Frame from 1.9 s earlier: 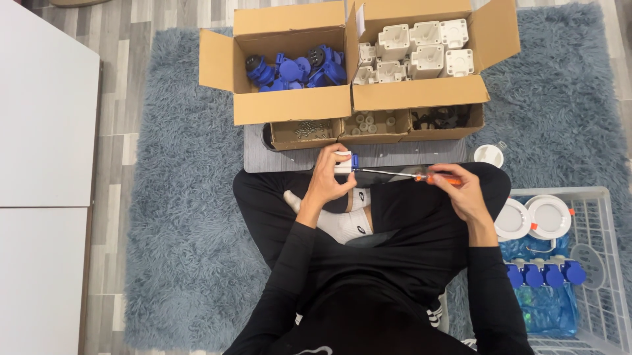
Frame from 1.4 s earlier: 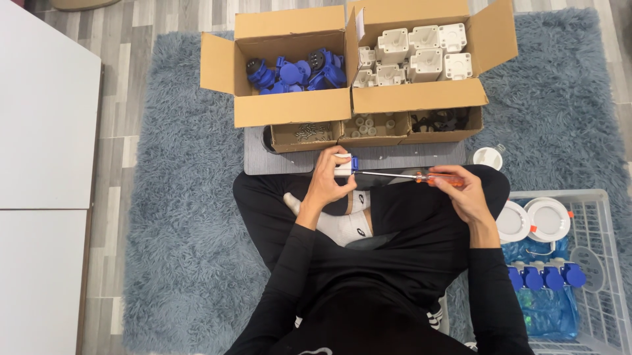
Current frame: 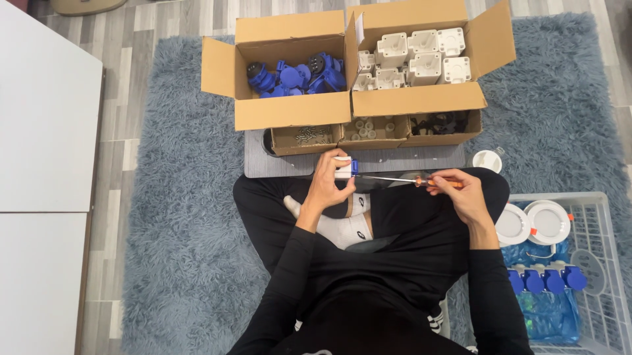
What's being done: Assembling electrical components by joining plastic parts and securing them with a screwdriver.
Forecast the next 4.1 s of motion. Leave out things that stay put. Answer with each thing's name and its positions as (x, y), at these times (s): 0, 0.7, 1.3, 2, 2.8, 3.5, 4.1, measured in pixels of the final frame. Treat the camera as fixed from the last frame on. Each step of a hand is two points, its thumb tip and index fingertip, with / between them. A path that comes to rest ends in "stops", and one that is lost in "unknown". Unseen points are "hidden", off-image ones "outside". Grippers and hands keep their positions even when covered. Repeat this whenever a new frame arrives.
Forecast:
left hand: (354, 178)/(349, 163) (356, 171)/(356, 159) (316, 136)/(315, 137) (348, 176)/(350, 152) (361, 179)/(354, 170) (357, 173)/(355, 171) (357, 174)/(357, 165)

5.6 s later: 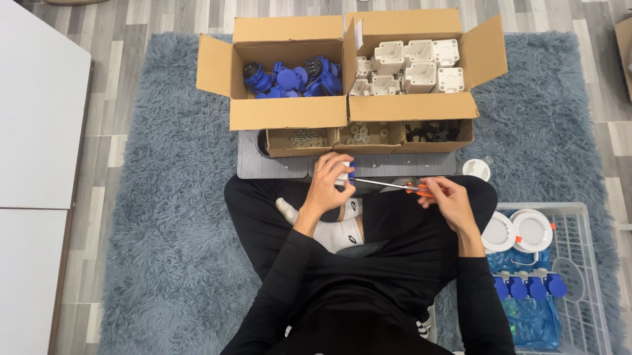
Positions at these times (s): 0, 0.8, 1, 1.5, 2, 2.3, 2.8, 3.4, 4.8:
left hand: (348, 182)/(352, 171) (349, 183)/(352, 171) (350, 183)/(352, 171) (352, 182)/(352, 171) (359, 179)/(360, 169) (350, 170)/(353, 168) (346, 173)/(348, 160) (351, 180)/(351, 157) (355, 180)/(354, 175)
right hand: (429, 180)/(421, 178) (428, 187)/(430, 177) (433, 176)/(423, 183) (434, 185)/(431, 180) (436, 185)/(432, 180) (438, 184)/(433, 180) stops

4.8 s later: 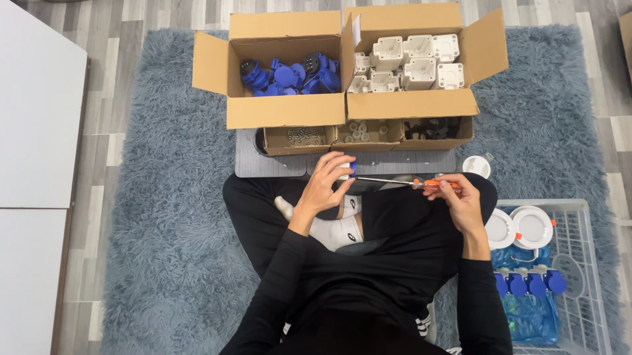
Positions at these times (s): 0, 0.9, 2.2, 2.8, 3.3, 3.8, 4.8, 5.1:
right hand: (442, 182)/(436, 178) (426, 190)/(427, 180) (431, 181)/(424, 178) (430, 184)/(426, 180) (430, 182)/(426, 180) (437, 175)/(426, 177) (436, 178)/(430, 175) (430, 187)/(435, 172)

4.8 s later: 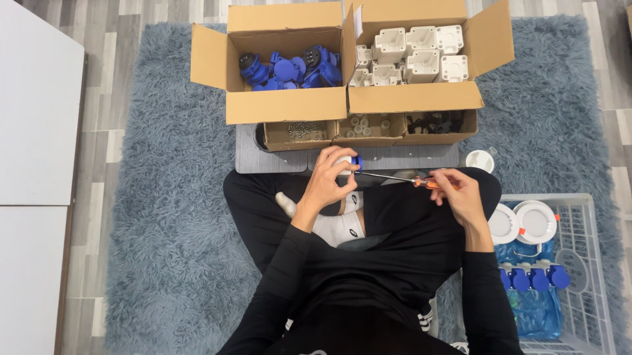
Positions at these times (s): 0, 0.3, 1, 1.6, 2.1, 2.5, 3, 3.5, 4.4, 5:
left hand: (353, 176)/(357, 169) (354, 175)/(357, 169) (353, 176)/(358, 169) (354, 176)/(357, 170) (355, 176)/(357, 173) (354, 173)/(356, 171) (330, 149)/(331, 149) (355, 178)/(354, 172) (346, 178)/(355, 157) (358, 181)/(356, 173)

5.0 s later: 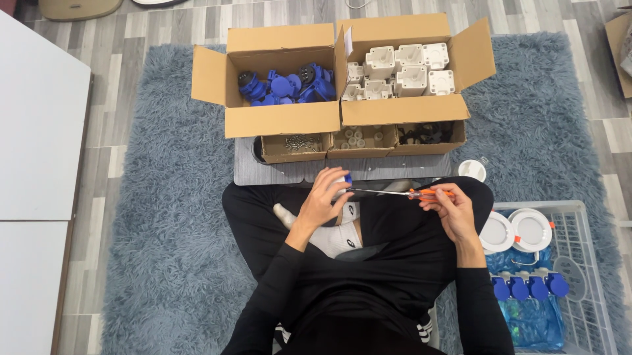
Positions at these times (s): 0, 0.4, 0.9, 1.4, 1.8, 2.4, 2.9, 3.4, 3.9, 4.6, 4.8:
orange-handled screwdriver: (403, 193) (405, 191) (403, 190) (403, 189) (403, 189) (404, 190) (403, 190) (402, 189) (404, 190) (404, 191) (388, 227)
left hand: (352, 193)/(350, 184) (350, 185)/(347, 180) (350, 186)/(348, 181) (350, 186)/(348, 183) (351, 186)/(349, 182) (349, 185)/(351, 182) (345, 188)/(351, 182) (344, 187)/(348, 182) (345, 187)/(349, 182) (335, 166)/(335, 166) (305, 141)/(305, 140)
right hand: (440, 190)/(433, 186) (443, 189)/(435, 185) (438, 189)/(432, 185) (434, 190)/(431, 181) (436, 189)/(430, 184) (423, 196)/(424, 185) (423, 195)/(426, 178) (422, 188)/(425, 174) (427, 187)/(422, 182) (430, 191)/(424, 186) (406, 222)/(401, 217)

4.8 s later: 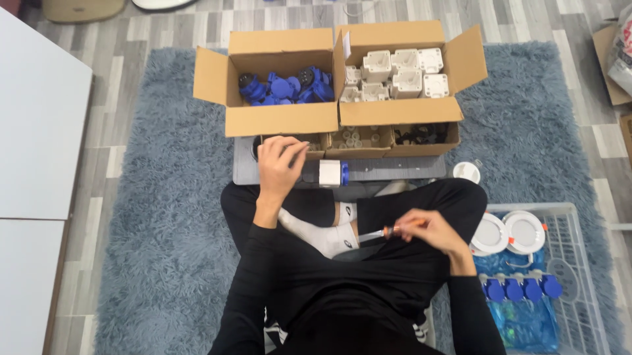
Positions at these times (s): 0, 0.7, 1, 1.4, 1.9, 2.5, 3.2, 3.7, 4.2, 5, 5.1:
orange-handled screwdriver: (385, 233) (372, 258) (372, 256) (371, 256) (373, 256) (379, 262) stops
white plastic socket housing: (330, 173) (330, 173) (330, 173) (330, 173) (330, 173) (343, 170) hidden hidden hidden (331, 173) (331, 173)
blue capped socket insert: (345, 174) (345, 174) (345, 174) (345, 174) (345, 174) (352, 168) (350, 172) (343, 165) (344, 171) (346, 251) (341, 251)
left hand: (305, 146)/(305, 146) (318, 354)/(341, 354) (324, 352)/(328, 341) (327, 353)/(323, 344) (346, 234)/(347, 224) (341, 185)/(355, 171) (343, 184)/(356, 168) (342, 179)/(350, 162) (345, 183)/(352, 169) (357, 266)/(341, 251) (354, 268)/(336, 252)
right hand: (403, 228)/(399, 223) (387, 262)/(383, 259) (387, 260)/(383, 257) (384, 259)/(379, 255) (386, 258)/(378, 248) (346, 272)/(345, 265) (315, 334)/(304, 332) (314, 338)/(302, 334) (307, 344)/(293, 349) outside (300, 348)/(294, 342)

